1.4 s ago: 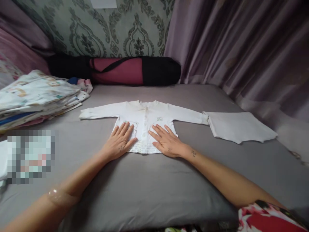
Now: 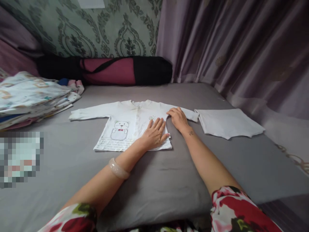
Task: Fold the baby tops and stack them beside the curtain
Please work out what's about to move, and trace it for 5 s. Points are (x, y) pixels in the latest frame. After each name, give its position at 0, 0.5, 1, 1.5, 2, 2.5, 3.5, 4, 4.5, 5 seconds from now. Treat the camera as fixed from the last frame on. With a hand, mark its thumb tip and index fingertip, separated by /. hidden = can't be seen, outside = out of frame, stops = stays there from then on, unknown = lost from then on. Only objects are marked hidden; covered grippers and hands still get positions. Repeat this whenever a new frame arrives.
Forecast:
left hand: (169, 135)/(165, 122) (176, 163)/(170, 143) (124, 129)/(123, 120) (120, 131)/(118, 121) (117, 131)/(117, 123) (116, 132)/(117, 124) (158, 110)/(160, 105) (159, 111)/(159, 105) (165, 119)/(161, 105) (164, 120)/(162, 105)
right hand: (171, 114)/(166, 114) (172, 115)/(166, 114) (148, 131)/(152, 120) (145, 134)/(150, 121) unknown

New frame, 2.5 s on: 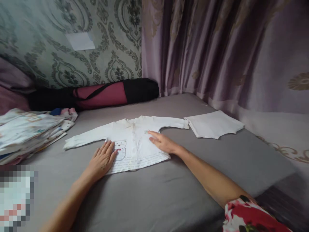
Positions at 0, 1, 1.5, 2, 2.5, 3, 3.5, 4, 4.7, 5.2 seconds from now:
left hand: (115, 153)/(114, 144) (152, 123)/(153, 119) (153, 124)/(153, 119) (160, 131)/(154, 118) (159, 132)/(155, 118) (127, 112)/(131, 120) (129, 123)/(131, 118) (127, 125)/(130, 120) (123, 128)/(126, 125) (113, 132)/(114, 129)
right hand: (151, 138)/(147, 132) (180, 120)/(179, 120) (178, 113)/(179, 113) unknown

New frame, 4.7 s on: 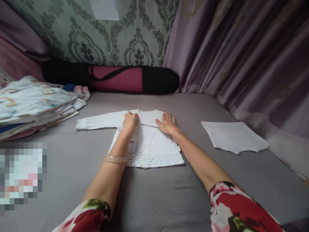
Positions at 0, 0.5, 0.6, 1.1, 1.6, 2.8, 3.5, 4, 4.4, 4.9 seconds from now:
left hand: (135, 120)/(138, 117) (124, 122)/(126, 119) (125, 121)/(127, 117) (121, 119)/(123, 116) (121, 119)/(123, 117) (121, 119)/(122, 117) (124, 120)/(125, 117) (128, 121)/(128, 119) (121, 121)/(122, 120) (106, 118)/(108, 117)
right hand: (157, 119)/(164, 113) (156, 118)/(162, 112) (151, 116)/(156, 109) (140, 119)/(141, 114) (129, 119)/(135, 112) (156, 107)/(158, 104) (149, 134)/(151, 124) (159, 150)/(166, 137) (173, 178)/(175, 159) (140, 124)/(143, 117)

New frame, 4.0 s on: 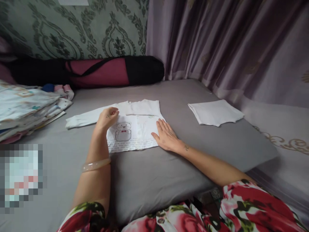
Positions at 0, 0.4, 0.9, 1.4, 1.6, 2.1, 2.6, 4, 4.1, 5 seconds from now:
left hand: (118, 112)/(119, 111) (112, 113)/(113, 112) (96, 112)/(98, 112) (74, 120)/(69, 122) (76, 119)/(72, 122) (64, 91)/(63, 92) (103, 82)/(103, 81) (122, 110)/(116, 104) (124, 108)/(118, 102) (131, 107)/(129, 101)
right hand: (152, 133)/(157, 122) (166, 153)/(167, 138) (131, 113)/(133, 107) (119, 111)/(119, 108) (114, 111)/(115, 105) (110, 119)/(113, 105) (123, 100)/(121, 99) (144, 105)/(144, 98) (142, 104)/(141, 97) (134, 106)/(135, 100)

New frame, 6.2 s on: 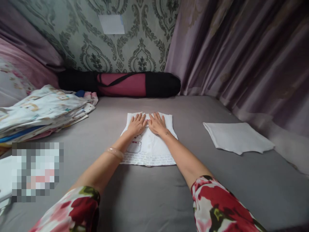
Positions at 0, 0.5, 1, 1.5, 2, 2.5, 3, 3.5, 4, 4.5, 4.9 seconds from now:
white baby top with bear print: (149, 139) (149, 139) (149, 139) (149, 139) (149, 139) (149, 139) (149, 139) (149, 139) (150, 138) (150, 138) (150, 129)
left hand: (147, 120)/(144, 114) (140, 121)/(136, 115) (147, 124)/(145, 117) (133, 144)/(135, 133) (148, 159)/(149, 144) (135, 173)/(142, 158) (111, 158)/(121, 153) (116, 159)/(125, 154) (117, 158)/(123, 151) (118, 150)/(125, 146) (123, 129)/(127, 127)
right hand: (150, 120)/(150, 113) (159, 119)/(161, 113) (150, 125)/(148, 119) (165, 146)/(161, 135) (150, 166)/(149, 149) (168, 180)/(159, 171) (187, 158)/(177, 155) (186, 159)/(175, 153) (187, 159)/(175, 153) (184, 151)/(175, 149) (178, 129)/(173, 127)

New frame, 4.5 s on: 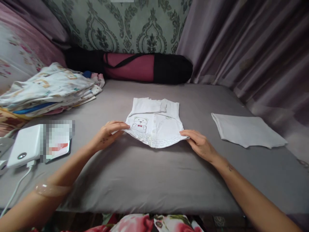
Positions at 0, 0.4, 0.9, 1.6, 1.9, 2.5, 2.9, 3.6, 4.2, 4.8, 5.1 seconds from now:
white baby top with bear print: (155, 123) (156, 115) (156, 107) stops
left hand: (124, 131)/(131, 129) (130, 112)/(133, 111) (136, 98)/(137, 97) (134, 98)/(131, 100) (134, 109)/(129, 115) (132, 110)/(129, 116) (152, 108)/(153, 102) (155, 109)/(154, 102) (150, 108)/(148, 101) (142, 105)/(139, 98) (140, 105)/(138, 100)
right hand: (188, 138)/(180, 135) (185, 116)/(180, 114) (180, 103)/(178, 102) (181, 105)/(183, 104) (180, 114)/(181, 116) (178, 116)/(180, 120) (159, 109)/(158, 100) (155, 110)/(156, 102) (158, 110)/(158, 103) (170, 106)/(173, 101) (171, 107)/(175, 102)

